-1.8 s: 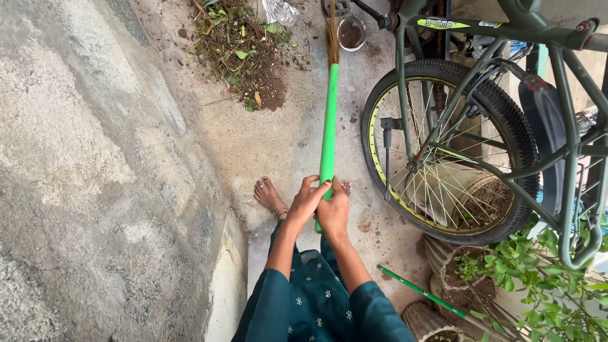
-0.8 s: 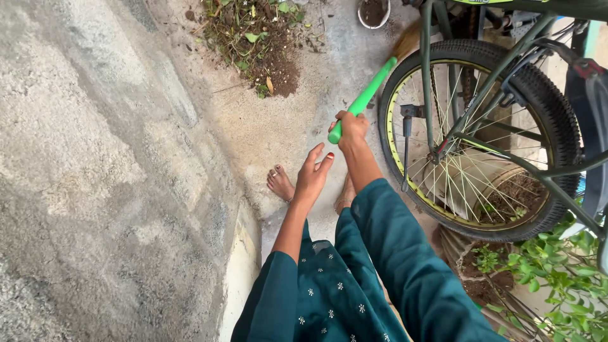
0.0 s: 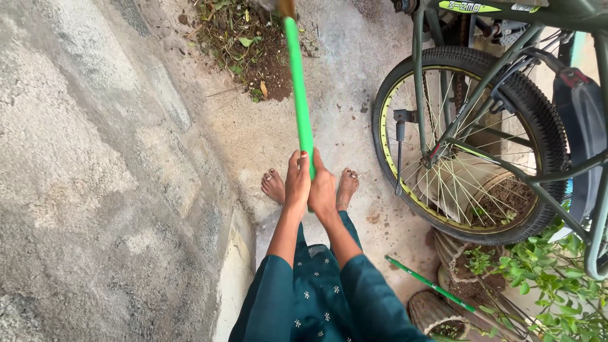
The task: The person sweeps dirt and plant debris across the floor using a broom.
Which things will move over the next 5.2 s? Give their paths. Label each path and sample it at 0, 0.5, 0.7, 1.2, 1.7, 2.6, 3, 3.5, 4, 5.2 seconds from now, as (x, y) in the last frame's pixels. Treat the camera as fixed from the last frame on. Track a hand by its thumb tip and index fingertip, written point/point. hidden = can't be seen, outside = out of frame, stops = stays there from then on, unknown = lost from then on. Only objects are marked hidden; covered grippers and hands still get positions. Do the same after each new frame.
green-handled broom: (301, 100) (361, 95) (347, 77) (312, 95) (331, 85) (342, 57) (319, 54) (367, 88) (286, 41) (337, 122)
left hand: (304, 155)/(299, 151) (313, 164)/(308, 157) (310, 163)/(306, 157) (299, 159)/(297, 155) (298, 164)/(298, 161) (294, 172)/(293, 167) (294, 173)/(292, 168) (296, 173)/(293, 168) (293, 175)/(292, 170) (312, 183)/(317, 181)
right hand: (304, 168)/(318, 147) (333, 135)/(341, 129) (324, 127)/(336, 112) (310, 181)/(326, 155) (321, 147)/(333, 131) (325, 100)/(334, 94) (346, 154)/(353, 122) (337, 116)/(341, 121) (332, 131)/(333, 100) (313, 183)/(328, 169)

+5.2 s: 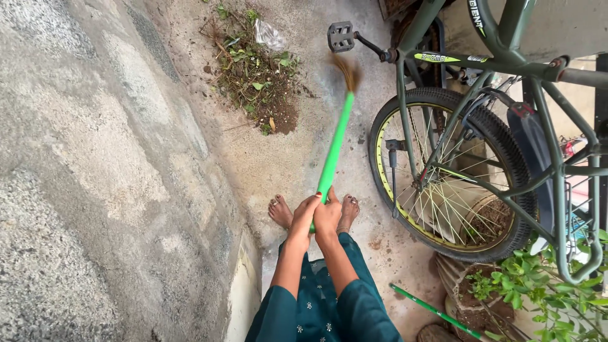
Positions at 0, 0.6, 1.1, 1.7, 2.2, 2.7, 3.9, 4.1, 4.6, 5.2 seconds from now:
green-handled broom: (336, 143) (270, 118) (325, 179) (288, 114) (287, 172) (278, 118) (256, 116) (305, 150) (237, 137) (337, 147)
pile of dirt and plant debris: (257, 76) (253, 72) (250, 71) (253, 69) (254, 66) (246, 70) (235, 73) (238, 67) (241, 66) (232, 51)
crumpled clear plastic wrapper: (269, 35) (264, 16) outside stops
left hand: (315, 196)/(320, 195) (280, 182)/(286, 176) (309, 213)/(311, 218) (288, 205)/(291, 196) (283, 219)/(288, 218) (284, 215)/(285, 202) (274, 207)/(269, 195) (295, 212)/(294, 205) (262, 209)/(260, 202) (295, 187)/(289, 182)
right hand: (316, 197)/(330, 185) (281, 183)/(292, 163) (308, 217)/(309, 210) (292, 207)/(302, 183) (286, 220)/(286, 208) (285, 214)/(298, 188) (272, 207)/(285, 179) (290, 213)/(309, 194) (265, 209)/(270, 181) (317, 180)/(322, 177)

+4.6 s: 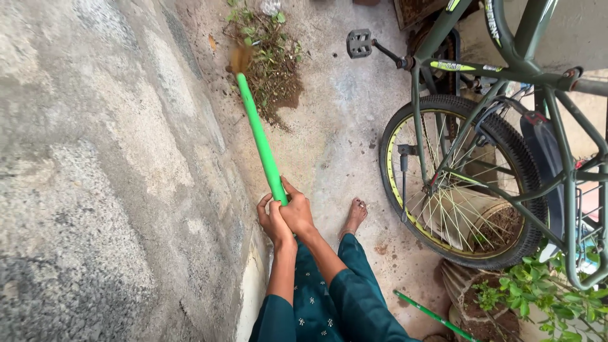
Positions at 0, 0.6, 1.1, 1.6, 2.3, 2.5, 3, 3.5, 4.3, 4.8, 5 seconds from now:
green-handled broom: (258, 131) (350, 148) (322, 107) (328, 85) (328, 98) (329, 114) (300, 210) (267, 92) (286, 84) (295, 131) (320, 143)
pile of dirt and plant debris: (268, 65) (264, 50) (264, 50) (264, 50) (260, 59) (261, 71) (251, 100) (243, 86) (236, 60) stops
left hand: (277, 201)/(274, 195) (309, 183)/(303, 178) (314, 163)/(308, 159) (328, 148)/(320, 147) (332, 156)/(324, 154) (331, 176)/(323, 174) (339, 213)/(336, 207) (326, 178)/(319, 176) (321, 145)/(295, 151) (312, 141)/(274, 147) (316, 149)/(270, 150)
right hand: (279, 201)/(286, 176) (329, 179)/(334, 176) (336, 182)/(340, 151) (344, 132)/(346, 114) (361, 152)/(355, 133) (364, 167)/(358, 162) (344, 210)/(336, 201) (313, 128)/(307, 112) (339, 107)/(329, 95) (362, 142)/(347, 133) (373, 143)/(361, 132)

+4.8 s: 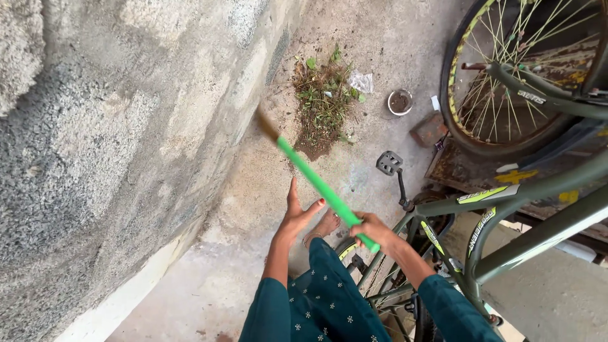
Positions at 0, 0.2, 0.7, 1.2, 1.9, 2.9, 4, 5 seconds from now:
green-handled broom: (315, 181) (322, 202) (357, 130) (285, 213) (300, 204) (310, 196) (341, 206) (305, 193)
pile of dirt and plant debris: (323, 103) (323, 103) (317, 116) (308, 115) stops
left hand: (322, 202)/(293, 177) (320, 210)/(289, 177) (303, 228)/(274, 205) (265, 238)/(262, 227) (265, 239)/(266, 232) (278, 229)/(281, 222) (275, 214)/(283, 211) (285, 211)/(290, 209)
right hand: (351, 233)/(346, 216) (356, 240)/(355, 222) (369, 186)/(371, 171) (324, 258)/(320, 241) (324, 257)/(323, 252) (343, 241)/(345, 227) (381, 249)/(380, 238) (346, 239)/(340, 217)

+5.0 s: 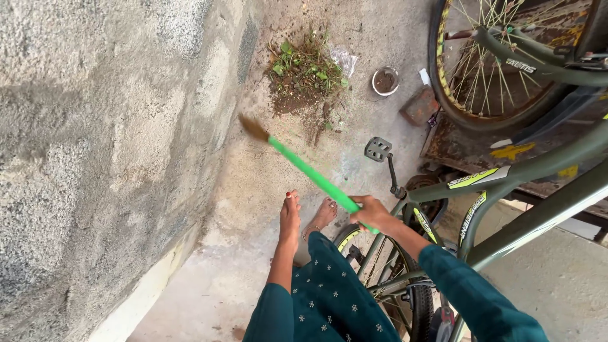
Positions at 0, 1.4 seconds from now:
green-handled broom: (310, 173) (368, 126)
right hand: (355, 221)/(348, 197) (391, 181)/(392, 159)

